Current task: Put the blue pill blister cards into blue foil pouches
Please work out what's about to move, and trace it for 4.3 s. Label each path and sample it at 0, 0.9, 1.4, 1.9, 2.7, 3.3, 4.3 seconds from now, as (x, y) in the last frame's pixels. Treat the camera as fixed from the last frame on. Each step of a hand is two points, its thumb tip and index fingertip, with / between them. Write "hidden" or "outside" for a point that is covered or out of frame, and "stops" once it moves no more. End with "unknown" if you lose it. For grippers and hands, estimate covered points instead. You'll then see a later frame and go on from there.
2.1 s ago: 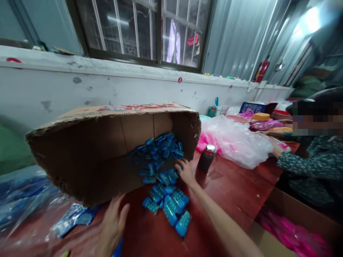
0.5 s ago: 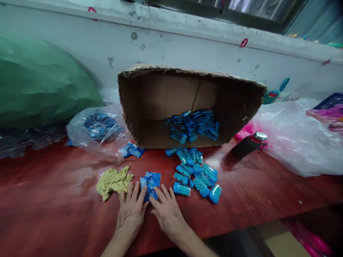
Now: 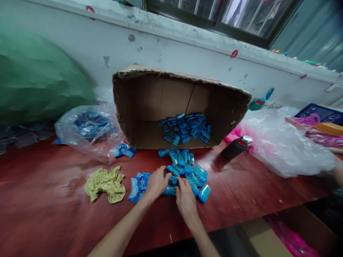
crumpled yellow cloth: (106, 184) (106, 184) (106, 184) (106, 184) (103, 180) (107, 175) (105, 185)
blue pill pack: (173, 181) (170, 173) (158, 193) (158, 194) (176, 182) stops
left hand: (168, 174)/(166, 167) (169, 177)/(169, 178) (158, 194)/(159, 200) (157, 197)/(159, 200) (122, 188)/(120, 176) (100, 181)/(103, 170) (132, 207)/(134, 205)
right hand: (179, 186)/(176, 176) (175, 172)/(171, 165) (157, 208)/(159, 177) (155, 206)/(157, 183) (140, 203)/(140, 189) (98, 193)/(98, 177) (142, 207)/(139, 198)

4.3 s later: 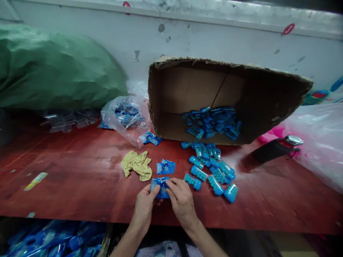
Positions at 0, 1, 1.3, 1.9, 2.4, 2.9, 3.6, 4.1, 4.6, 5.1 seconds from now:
blue foil pouch: (160, 188) (167, 181) (168, 183) (167, 184) (167, 184) (166, 185) (164, 184) (168, 186) (164, 185) (163, 184)
left hand: (161, 186)/(161, 185) (170, 176)/(170, 181) (170, 180)/(169, 181) (171, 180)/(169, 186) (167, 179)/(166, 181) (169, 182)/(169, 183) (164, 182)/(166, 187) (168, 183)/(168, 185) (164, 182)/(165, 184) (164, 183)/(164, 188)
right hand: (169, 188)/(166, 180) (173, 176)/(172, 180) (172, 178)/(173, 183) (174, 178)/(176, 190) (173, 184)/(173, 176) (172, 186)/(173, 175) (181, 184)/(178, 178) (177, 187)/(177, 174) (185, 183)/(185, 169) (189, 175)/(189, 162)

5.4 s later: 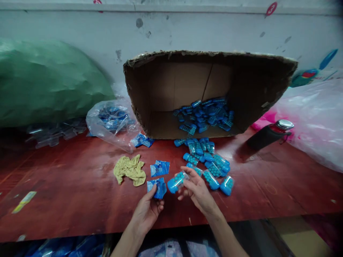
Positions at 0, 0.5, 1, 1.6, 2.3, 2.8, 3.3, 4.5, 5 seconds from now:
blue pill pack: (177, 182) (182, 181) (175, 184) (167, 192) (166, 192) (164, 187) (161, 194) (169, 186) (167, 193)
blue foil pouch: (156, 188) (156, 187) (155, 187) (155, 188) (153, 186) (153, 183) (155, 186) (167, 182) (162, 188)
left hand: (158, 187)/(159, 189) (154, 185)/(155, 187) (154, 186)/(156, 190) (155, 186)/(158, 189) (161, 186)/(162, 185) (159, 184)/(163, 186) (159, 185)/(160, 188) (136, 165)/(135, 159) (164, 188)/(168, 184)
right hand: (182, 181)/(182, 169) (180, 184)/(179, 171) (174, 188)/(173, 177) (166, 198)/(162, 187) (164, 196)/(161, 185) (166, 195)/(165, 184) (161, 205)/(159, 190) (174, 186)/(171, 180) (169, 199)/(169, 181)

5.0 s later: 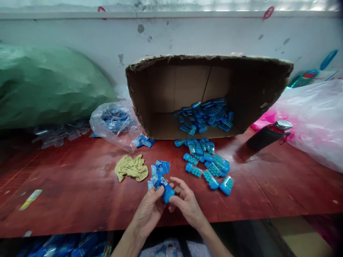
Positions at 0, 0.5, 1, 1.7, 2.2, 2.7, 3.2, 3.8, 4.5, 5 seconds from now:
blue pill pack: (167, 191) (167, 191) (167, 192) (120, 194) (85, 195) stops
blue foil pouch: (162, 186) (162, 187) (165, 190) (118, 193) (84, 195) stops
blue foil pouch: (152, 186) (152, 186) (152, 186) (152, 186) (152, 186) (153, 187) (153, 189) (160, 178) (160, 183) (163, 185)
left hand: (165, 186)/(168, 182) (164, 188)/(167, 184) (168, 192)/(170, 193) unknown
right hand: (169, 197)/(169, 179) (170, 197)/(170, 179) (170, 196)/(169, 181) (166, 184)/(163, 188) (143, 170)/(140, 169) (162, 183)/(162, 186) (160, 185)/(159, 186) (170, 176)/(170, 182) (163, 179)/(163, 185) (164, 180)/(165, 184)

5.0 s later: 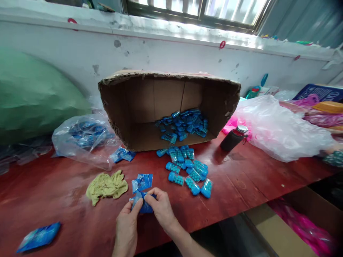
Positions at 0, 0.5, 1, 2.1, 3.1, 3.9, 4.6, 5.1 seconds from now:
blue pill pack: (176, 178) (176, 178) (168, 176) (156, 196) (146, 203) (149, 204) (151, 205) (147, 208)
left hand: (144, 198)/(142, 196) (141, 199)/(140, 202) (137, 201)/(138, 208) (135, 199)/(138, 207) (142, 197)/(145, 191) (147, 199)/(150, 196) stops
right hand: (147, 195)/(147, 200) (159, 186)/(159, 191) (166, 181)/(167, 169) (157, 203)/(163, 188) (150, 212)/(153, 190) (150, 217)/(151, 183) (153, 217)/(150, 187) (148, 224)/(148, 190)

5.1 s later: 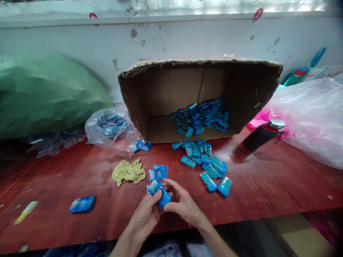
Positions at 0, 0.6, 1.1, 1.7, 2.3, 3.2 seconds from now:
blue pill pack: (163, 197) (165, 196) (165, 192) (104, 180) (88, 165) (88, 165)
blue foil pouch: (158, 192) (159, 192) (161, 190) (104, 180) (87, 165) (87, 165)
blue foil pouch: (150, 191) (150, 191) (150, 191) (150, 191) (150, 191) (149, 184)
left hand: (163, 191)/(165, 185) (165, 191)/(167, 186) (166, 192)/(169, 186) (109, 191)/(113, 184) (132, 173)/(128, 165) (150, 188)/(150, 187)
right hand: (164, 211)/(163, 181) (166, 207)/(165, 180) (165, 202)/(166, 181) (170, 183)/(167, 177) (136, 174)/(133, 170) (161, 185)/(159, 186)

